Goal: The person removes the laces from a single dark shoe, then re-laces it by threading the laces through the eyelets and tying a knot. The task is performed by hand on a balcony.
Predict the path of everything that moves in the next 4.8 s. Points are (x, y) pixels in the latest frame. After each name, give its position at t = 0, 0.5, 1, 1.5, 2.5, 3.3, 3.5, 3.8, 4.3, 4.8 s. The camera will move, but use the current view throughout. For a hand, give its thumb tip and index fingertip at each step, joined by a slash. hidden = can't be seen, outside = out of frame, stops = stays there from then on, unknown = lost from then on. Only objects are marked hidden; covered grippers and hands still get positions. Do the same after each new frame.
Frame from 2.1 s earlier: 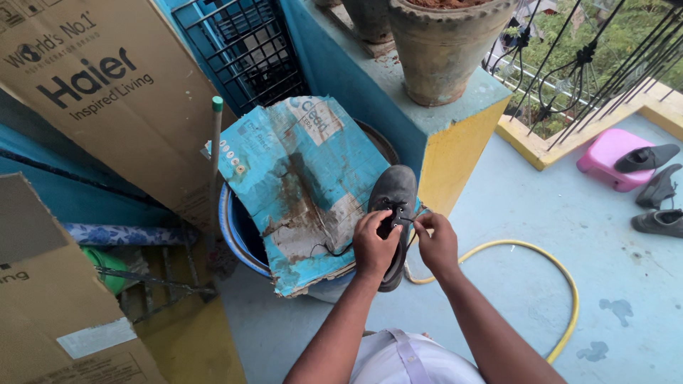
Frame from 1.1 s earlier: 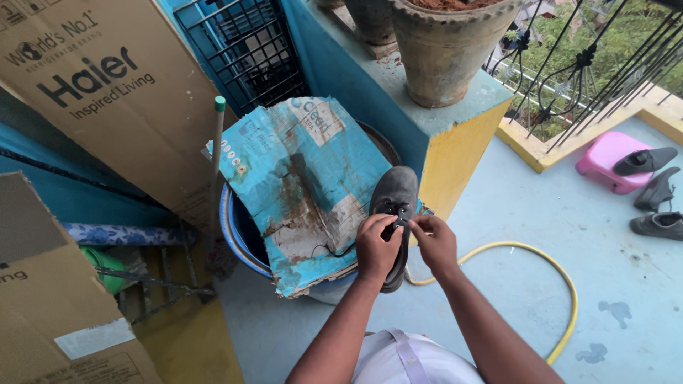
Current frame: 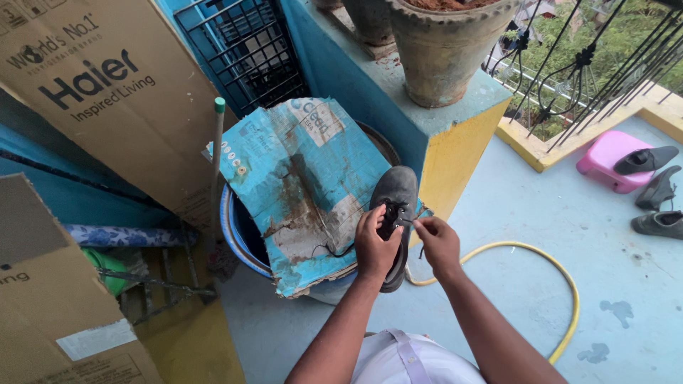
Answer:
black shoelace: (406, 221) (406, 220) (397, 214) (391, 209) (381, 200) (336, 199) (327, 208) (289, 208) (341, 218) (341, 218)
left hand: (400, 228)/(385, 205) (401, 228)/(389, 205) (389, 238)/(380, 217) (380, 226)/(374, 207) (364, 198)/(373, 196) (297, 199)/(301, 195) (285, 198)/(289, 193) (272, 198)/(273, 193) (264, 217)/(262, 212) (274, 222)/(271, 217)
right hand: (415, 222)/(417, 224) (415, 225)/(419, 226) (398, 232)/(413, 217) (411, 235)/(412, 215) (395, 222)/(405, 195) (379, 194)/(384, 198) (348, 200)/(357, 192) (282, 214)/(284, 193) (295, 205)/(298, 203) (304, 221)/(303, 219)

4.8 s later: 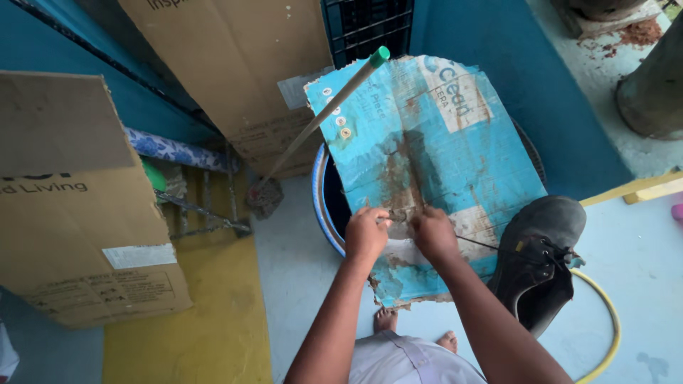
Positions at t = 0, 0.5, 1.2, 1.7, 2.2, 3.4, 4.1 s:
black shoelace: (476, 242) (431, 209) (493, 216) (456, 224) (474, 239) (448, 227) (468, 225)
left hand: (389, 222)/(386, 215) (426, 220)/(429, 201) (493, 209)/(484, 210) (441, 207)/(424, 228) (387, 217)/(380, 223) (437, 211)/(427, 224) (464, 227)/(468, 220)
right hand: (415, 225)/(414, 221) (435, 211)/(437, 205) (486, 225)/(488, 211) (452, 228)/(455, 222) (412, 226)/(411, 224) (443, 230)/(448, 223) (465, 225)/(457, 223)

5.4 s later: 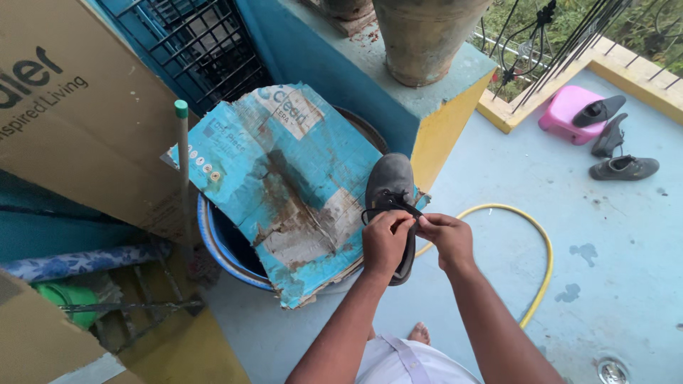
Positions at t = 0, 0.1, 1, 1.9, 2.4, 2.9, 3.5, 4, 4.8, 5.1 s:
right hand: (423, 218)/(419, 218) (423, 218)/(419, 218) (421, 221)/(417, 220) (420, 223)/(416, 218) (414, 226)/(411, 218) (413, 227)/(410, 217) (413, 228)/(411, 220) (413, 230)/(410, 220) (417, 225)/(416, 218) (423, 222)/(421, 214)

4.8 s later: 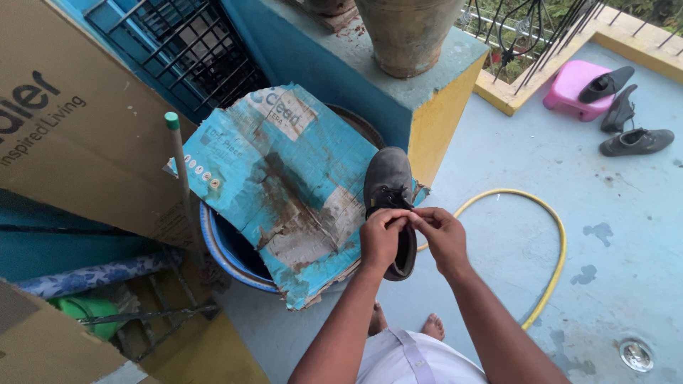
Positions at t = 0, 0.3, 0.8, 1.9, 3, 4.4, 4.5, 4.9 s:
black shoelace: (397, 204) (398, 202) (396, 202) (403, 210) (393, 217) (337, 225) (336, 226) (347, 223)
left hand: (404, 219)/(406, 212) (411, 221)/(409, 213) (408, 215)/(405, 212) (397, 213)/(401, 207) (393, 229)/(393, 227) (271, 242)/(271, 241) (272, 241)/(270, 237) (290, 230)/(292, 222)
right hand: (415, 218)/(414, 211) (420, 214)/(418, 206) (421, 217)/(418, 210) (411, 212)/(408, 203) (405, 218)/(399, 215) (304, 244)/(299, 238) (301, 239)/(295, 236) (294, 227)/(294, 221)

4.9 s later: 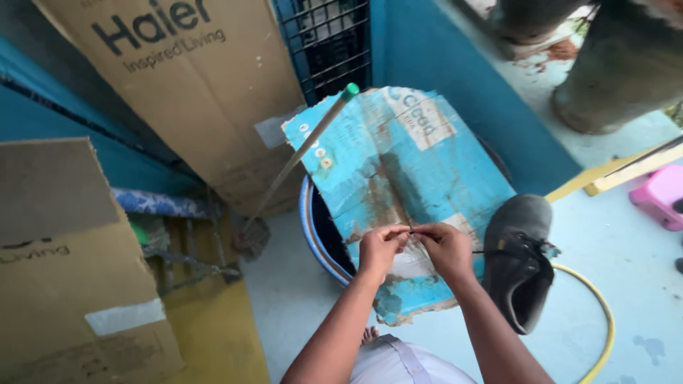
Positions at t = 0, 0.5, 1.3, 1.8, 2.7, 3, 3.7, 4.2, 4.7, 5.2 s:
dark leather shoe: (519, 262) (519, 262) (519, 262) (519, 262) (521, 265) (513, 258) (506, 254) (508, 252) stops
black shoelace: (480, 252) (456, 236) (460, 255) (457, 255) (519, 251) (550, 254) (547, 252) (550, 251) (551, 254) (557, 255)
left hand: (407, 235)/(409, 228) (448, 232)/(450, 227) (456, 252)/(467, 245) (450, 247)/(434, 231) (512, 243)/(510, 242) (543, 267)/(544, 261) (567, 277)/(567, 271) (569, 274)/(565, 272) (571, 274)/(565, 269) (567, 270)/(574, 262)
right hand: (417, 235)/(418, 228) (456, 245)/(457, 231) (460, 258)/(461, 254) (461, 265)/(463, 256) (544, 255)/(547, 248) (553, 275)/(568, 272) (567, 273)/(559, 272) (566, 272)/(556, 270) (579, 290)/(566, 272) (570, 285)/(561, 268)

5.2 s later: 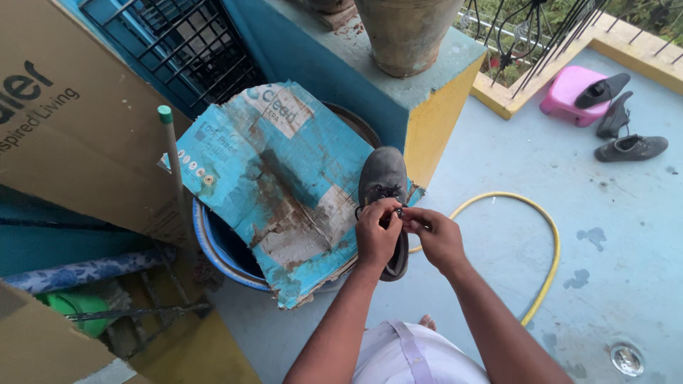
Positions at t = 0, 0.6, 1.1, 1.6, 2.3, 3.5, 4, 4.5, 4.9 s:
black shoelace: (391, 203) (388, 201) (382, 200) (380, 198) (390, 200) (317, 221) (273, 232) (338, 212) (354, 220)
left hand: (395, 213)/(396, 205) (401, 216)/(397, 210) (398, 214)/(394, 210) (392, 211)/(393, 207) (398, 213)/(401, 206) (297, 224)/(298, 216) (266, 233)/(272, 238) (254, 238)/(256, 237) (280, 282)/(286, 277)
right hand: (414, 224)/(405, 211) (409, 218)/(409, 215) (406, 221)/(407, 220) (398, 218)/(403, 213) (417, 216)/(417, 204) (310, 227)/(312, 209) (275, 233)/(278, 227) (300, 223)/(299, 220) (306, 230)/(307, 228)

